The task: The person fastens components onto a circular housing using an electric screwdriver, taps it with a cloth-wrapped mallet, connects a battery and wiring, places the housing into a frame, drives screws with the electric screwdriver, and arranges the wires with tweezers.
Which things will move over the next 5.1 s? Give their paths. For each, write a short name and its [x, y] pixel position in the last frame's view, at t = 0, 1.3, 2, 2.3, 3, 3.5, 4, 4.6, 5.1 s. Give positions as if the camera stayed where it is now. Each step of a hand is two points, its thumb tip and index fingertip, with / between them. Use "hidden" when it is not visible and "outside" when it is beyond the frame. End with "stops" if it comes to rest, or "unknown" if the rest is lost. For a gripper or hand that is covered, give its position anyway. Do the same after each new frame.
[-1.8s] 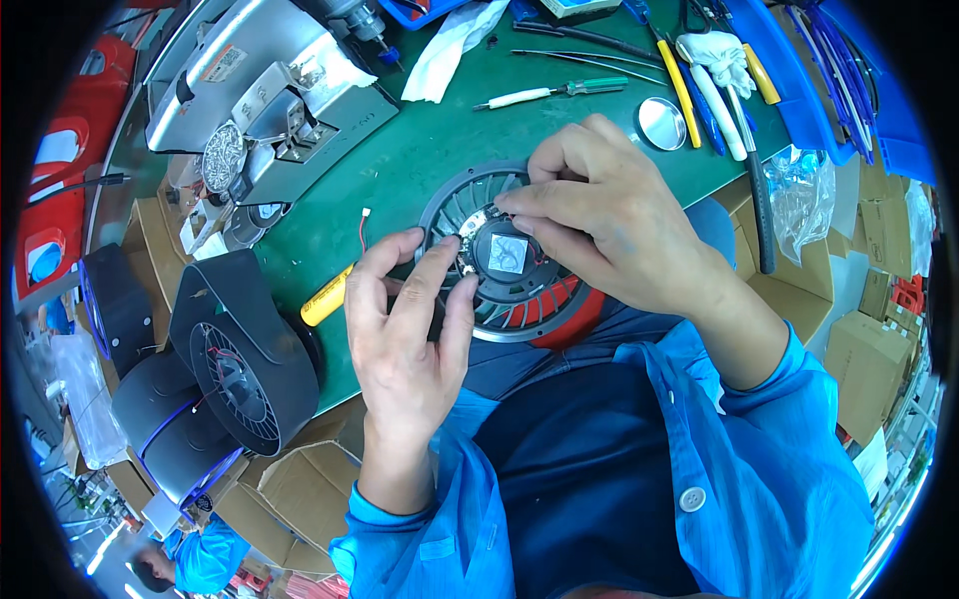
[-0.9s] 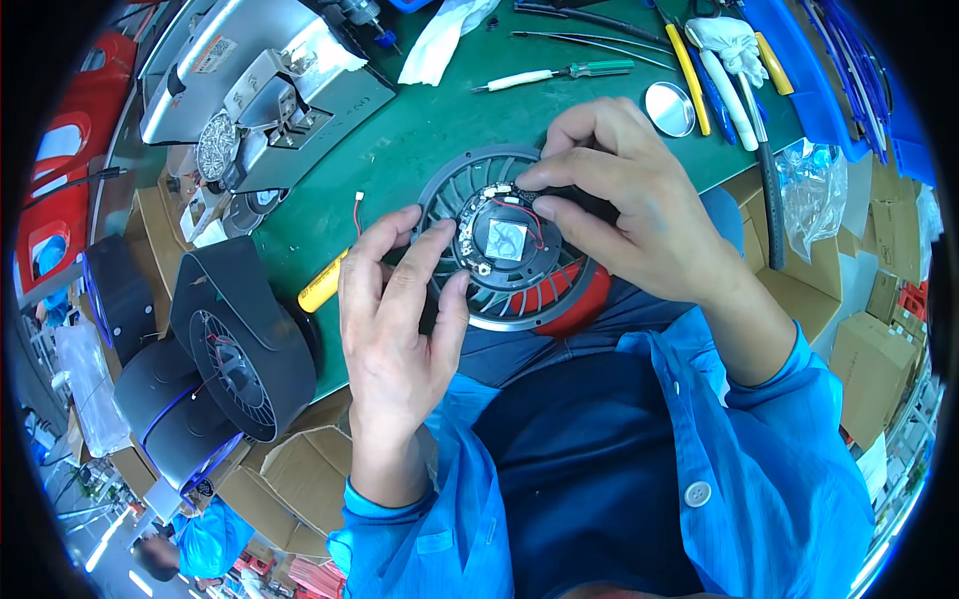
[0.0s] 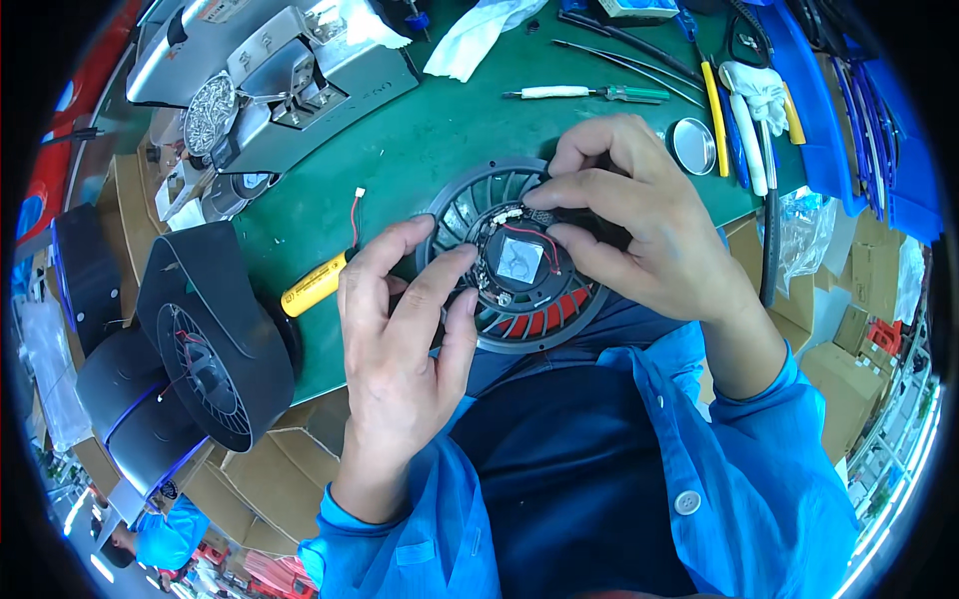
grey electric screwdriver: hidden hidden hidden hidden hidden outside [842, 373] outside [627, 484]
left hand: [459, 300]/[461, 257] [458, 299]/[464, 259] [503, 294]/[474, 251] [512, 295]/[476, 244] [533, 302]/[487, 244] [519, 282]/[489, 241] [485, 309]/[466, 279] [520, 378]/[509, 370] [526, 359]/[500, 320]

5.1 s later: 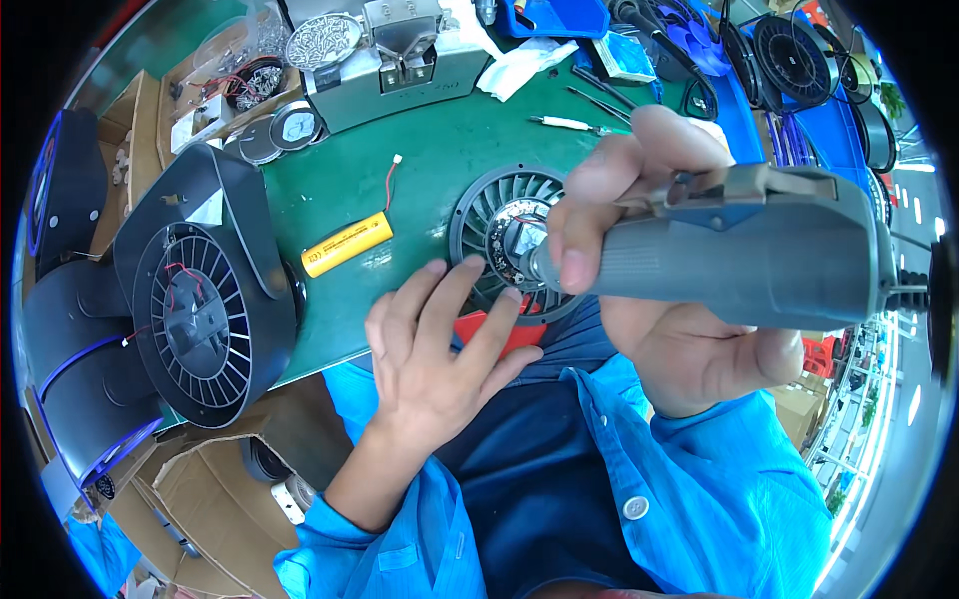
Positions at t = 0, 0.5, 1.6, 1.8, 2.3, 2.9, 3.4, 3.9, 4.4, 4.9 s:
round black fan grille housing: [520, 243] [520, 243] [520, 243] [520, 243] [520, 243] [520, 243] [519, 237] [721, 224] [615, 264] [572, 308]
grey electric screwdriver: [719, 255] [681, 260] hidden hidden hidden hidden hidden hidden hidden hidden
black fan body with stand frame: [205, 292] [205, 292] [205, 292] [205, 292] [205, 292] [160, 345] [264, 323] [492, 221] [533, 218] [533, 218]
left hand: [514, 348]/[505, 301] [497, 326]/[514, 296] [482, 307]/[507, 277] [505, 290]/[526, 253] [301, 358]/[235, 365] [258, 474]/[204, 498] [351, 471]/[274, 506] [519, 335]/[514, 334] [476, 323]/[478, 369] [469, 307]/[507, 306]
right hand: [843, 351]/[640, 88] [815, 335]/[572, 139] unknown

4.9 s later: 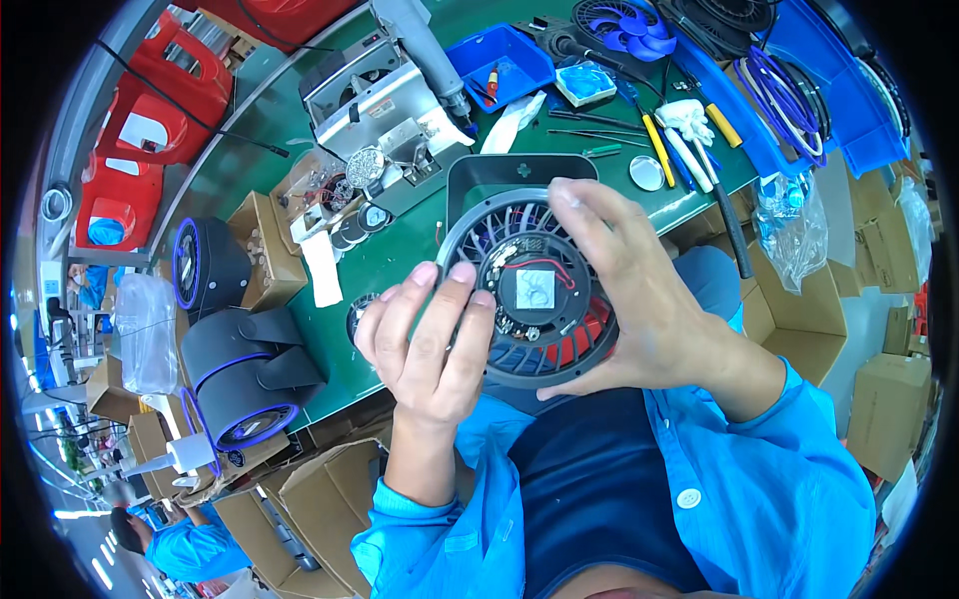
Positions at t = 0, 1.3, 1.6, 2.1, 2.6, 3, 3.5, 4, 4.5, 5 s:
round black fan grille housing: [529, 291] [287, 333] [307, 309] [349, 297] [362, 294] [310, 318] [304, 336] [374, 280] [382, 292] [413, 312]
yellow battery with wire lead: hidden [381, 219] [445, 273] [486, 276] [491, 229] [564, 217] [635, 209] [558, 289] [520, 355] [518, 354]
left hand: [480, 305]/[481, 295] [319, 385]/[296, 360] [341, 367]/[316, 337] [379, 366]/[357, 318] [388, 370]/[363, 322] [351, 375]/[316, 333] [331, 392]/[301, 359] [407, 348]/[366, 306] [428, 356]/[380, 319] [450, 375]/[409, 333]
right hand: [553, 372]/[563, 183] [416, 241]/[405, 214] [461, 294]/[455, 246] [445, 307]/[447, 265] [446, 258]/[442, 219] [531, 204]/[523, 180] [605, 203]/[594, 187] [527, 296]/[504, 276] [480, 343]/[459, 331] [484, 352]/[463, 345]

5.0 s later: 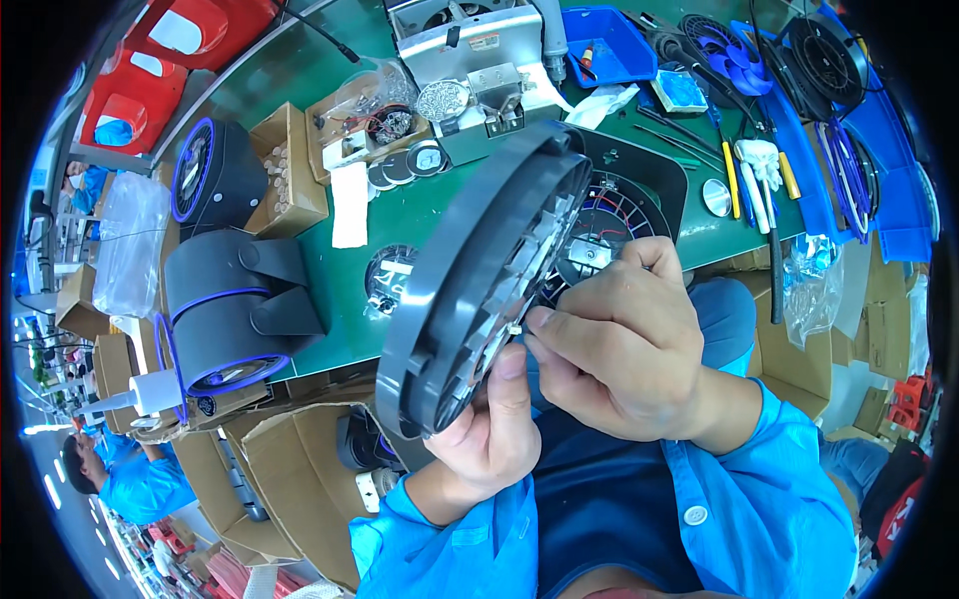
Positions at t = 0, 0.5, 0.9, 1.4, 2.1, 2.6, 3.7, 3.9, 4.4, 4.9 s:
round black fan grille housing: [484, 279] [492, 269] [503, 262] [526, 270] [523, 269] [551, 256] [637, 260] [635, 256] [628, 240] [606, 227]
left hand: [507, 360]/[474, 302] [512, 359]/[493, 302] [514, 365]/[497, 303] [524, 350]/[510, 304] [525, 348]/[503, 297] [541, 349]/[508, 300] [599, 361]/[557, 299] [600, 356]/[556, 293] [590, 344]/[553, 289] [575, 325]/[546, 278]
right hand: [548, 341]/[541, 330] [549, 335]/[545, 321] [551, 328]/[553, 331] [554, 330]/[556, 340] [545, 327]/[551, 330] [565, 318]/[582, 309] [578, 320]/[610, 307] [576, 317]/[612, 307] [578, 308]/[607, 298] [573, 294]/[603, 293]

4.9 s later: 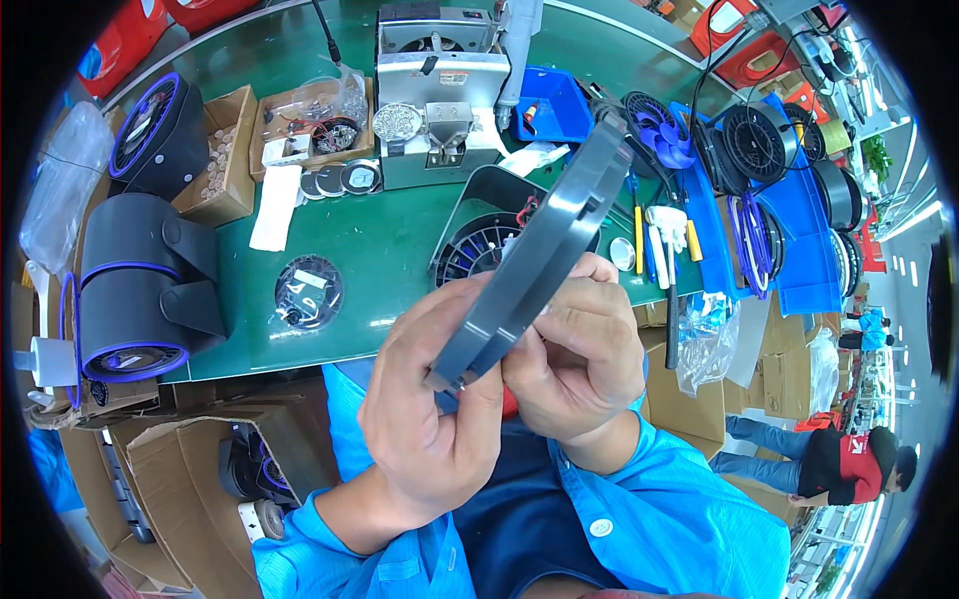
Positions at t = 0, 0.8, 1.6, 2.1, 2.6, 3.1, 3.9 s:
round black fan grille housing: [532, 258] [469, 237] [444, 249] [447, 255] [452, 258] [444, 260] [437, 261]
left hand: [492, 346]/[470, 298] [478, 364]/[456, 318] [468, 376]/[456, 334] [465, 385]/[457, 346] [471, 386]/[464, 351] [473, 386]/[461, 351] [472, 382]/[458, 344]
right hand: [490, 318]/[525, 315] [482, 314]/[512, 307] [483, 318]/[501, 316] [489, 322]/[506, 323] [480, 327]/[505, 325] [481, 331]/[504, 326] [476, 331]/[497, 320]

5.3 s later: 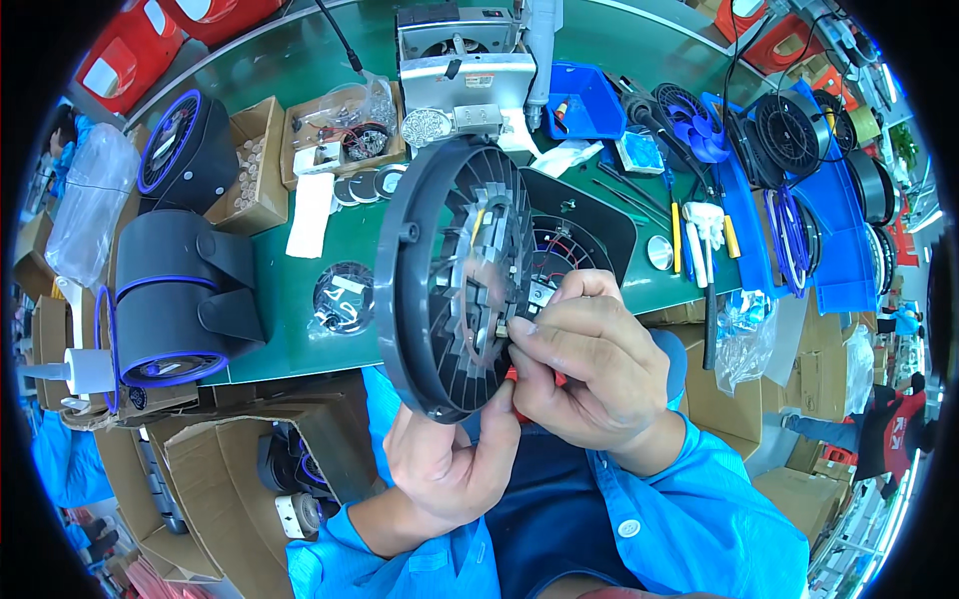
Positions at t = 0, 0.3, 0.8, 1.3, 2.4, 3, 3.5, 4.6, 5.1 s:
round black fan grille housing: [454, 279] [447, 280] [444, 251] [434, 273] [388, 207] [448, 204] [455, 206] [552, 272] [528, 264]
yellow battery with wire lead: hidden hidden [504, 361] [474, 382] [428, 321] [469, 307] hidden hidden hidden
left hand: [496, 392]/[487, 359] [493, 389]/[482, 354] [454, 377]/[425, 312] [427, 363]/[395, 293] [388, 282]/[369, 248] [454, 272]/[428, 243] [471, 281]/[432, 235] [512, 317]/[496, 282] [506, 308]/[483, 259]
right hand: [511, 346]/[514, 331] [508, 351]/[508, 333] [526, 326]/[546, 292] [525, 339]/[533, 297] [543, 244]/[551, 239] [528, 251]/[532, 242] [522, 258]/[528, 258] [539, 286]/[541, 249] [528, 278]/[539, 257]

